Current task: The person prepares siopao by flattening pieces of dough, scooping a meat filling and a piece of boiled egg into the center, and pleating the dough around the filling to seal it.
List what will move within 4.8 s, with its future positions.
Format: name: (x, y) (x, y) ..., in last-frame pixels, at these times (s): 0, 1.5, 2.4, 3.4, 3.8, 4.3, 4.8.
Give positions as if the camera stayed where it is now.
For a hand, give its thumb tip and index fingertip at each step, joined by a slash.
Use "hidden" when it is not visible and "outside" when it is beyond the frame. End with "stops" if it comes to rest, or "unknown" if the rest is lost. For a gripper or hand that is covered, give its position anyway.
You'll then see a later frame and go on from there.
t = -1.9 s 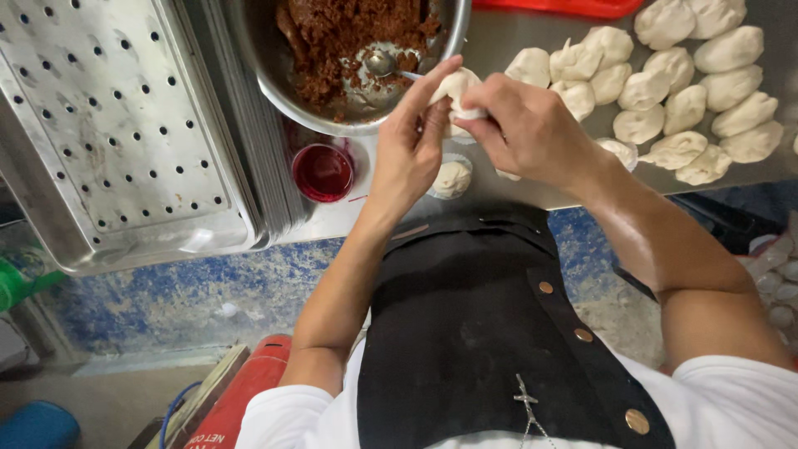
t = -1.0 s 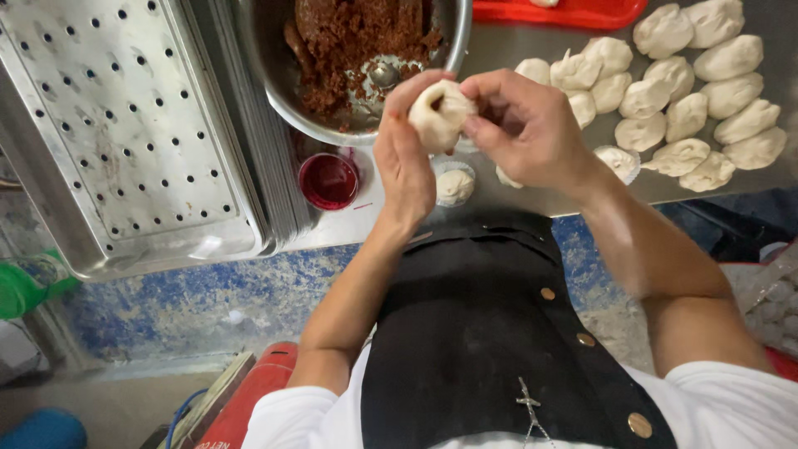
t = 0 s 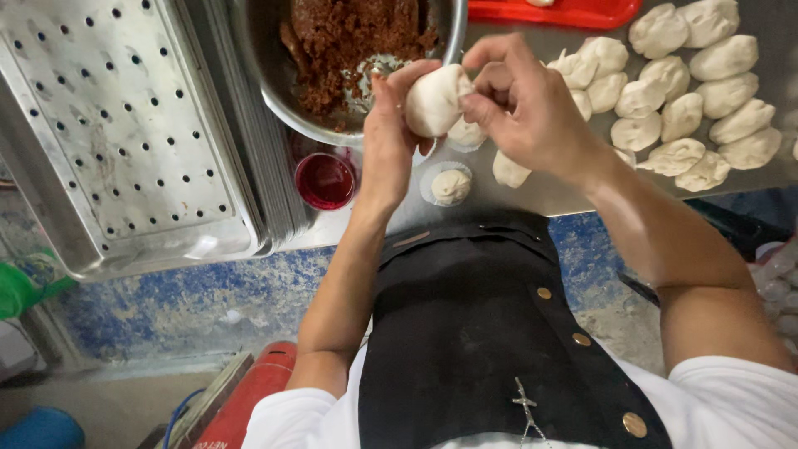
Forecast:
pleated filled bun: (438, 101) (440, 130) (396, 127) (547, 151) hidden hidden hidden
white paper liner: hidden hidden (399, 137) (544, 153) hidden hidden hidden
piece of white dough: (511, 168) (511, 168) (511, 168) (511, 168) (507, 139) (529, 143) (472, 130)
left hand: (374, 84)/(434, 73) (397, 74)/(445, 103) (353, 154)/(366, 149) (360, 152)/(362, 137) (376, 125)/(410, 110) (442, 115)/(479, 114) (400, 69)/(475, 39)
right hand: (464, 99)/(471, 84) (438, 152)/(438, 111) (412, 141)/(396, 115) (520, 164)/(539, 138) (518, 142)/(514, 131) (531, 136)/(524, 122) (486, 127)/(510, 66)

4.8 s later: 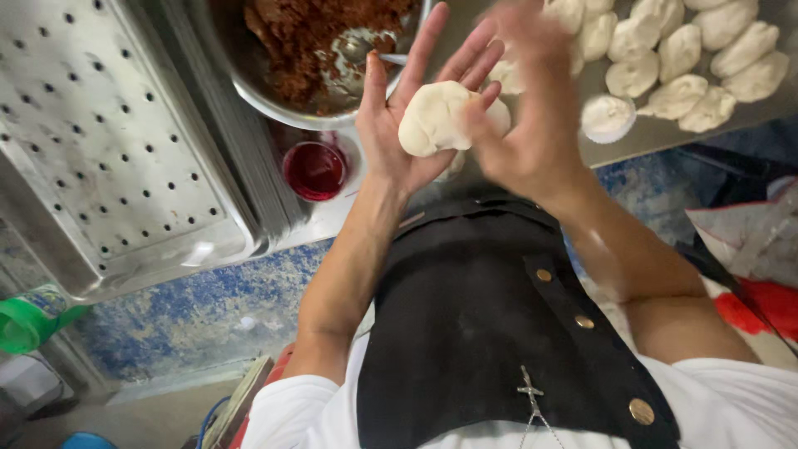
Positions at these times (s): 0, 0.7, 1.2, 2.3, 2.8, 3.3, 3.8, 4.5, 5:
pleated filled bun: hidden (502, 120) (502, 120) (502, 120) (502, 120) (496, 119) (541, 115) (559, 100) (559, 100)
white paper liner: hidden (501, 134) (501, 134) (501, 134) (501, 134) (496, 124) (537, 121) (601, 99) (601, 99)
piece of white dough: (440, 118) (406, 160) (384, 110) (465, 86) (414, 108) (434, 111) (444, 138) (336, 161) (321, 132)
metal spoon: (374, 54) (374, 54) (374, 54) (374, 54) (374, 54) (374, 54) (374, 54) (348, 27) (351, 80)
left hand: (365, 57)/(440, 13) (332, 72)/(413, 10) (308, 30)/outside (312, 11)/outside (418, 107)/(426, 101) (424, 99)/(431, 81) (439, 128)/(447, 115) (331, 162)/(326, 144) (317, 133)/(314, 117)
right hand: (460, 110)/(477, 40) (385, 106)/outside (411, 87)/(396, 44) (480, 85)/(483, 58) (519, 55)/(519, 48) (487, 129)/(508, 108) (528, 113)/(541, 77) (373, 34)/(372, 29) (376, 75)/(377, 80)

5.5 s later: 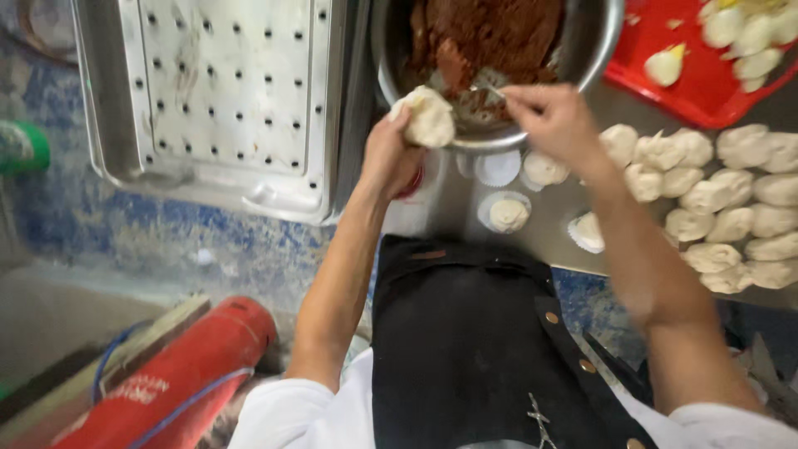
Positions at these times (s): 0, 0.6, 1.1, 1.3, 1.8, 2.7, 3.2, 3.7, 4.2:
piece of white dough: (424, 117) (494, 100) (492, 100) (486, 109) (465, 103) (436, 76) (450, 82) (444, 63) (549, 272)
metal spoon: (493, 90) (566, 107) (544, 114) (543, 106) (509, 118) (515, 63) (510, 49) (499, 50) (514, 52)
left hand: (406, 104)/(425, 96) (497, 92)/(500, 73) (491, 89)/(493, 72) (486, 97)/(488, 78) (474, 107)/(466, 74) (439, 69)/(431, 47) (437, 74)/(437, 54) (449, 64)/(445, 41) (545, 277)/(556, 217)
right hand: (511, 106)/(502, 90) (575, 147)/(578, 119) (551, 158)/(555, 125) (549, 144)/(552, 114) (518, 162)/(522, 130) (541, 104)/(533, 75) (535, 76)/(527, 52) (510, 79)/(510, 59) (655, 20)/outside

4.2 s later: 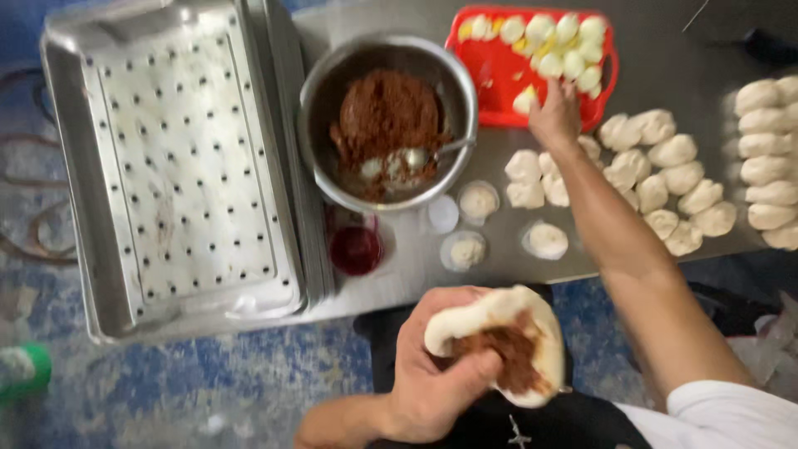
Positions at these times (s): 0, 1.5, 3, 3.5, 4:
piece of white dough: (499, 344) (433, 201) (439, 193) (439, 184) (449, 188)
boiled egg wedge: hidden (546, 92) (441, 196) (439, 185) (450, 188)
left hand: (495, 350)/(489, 293) (418, 196)/(423, 175) (437, 197)/(438, 168) (439, 200)/(424, 162) (454, 202)/(441, 165)
right hand: (531, 100)/(544, 79) (564, 81)/(555, 80) (452, 196)/(446, 180) (471, 200)/(470, 184) (472, 196)/(472, 180)

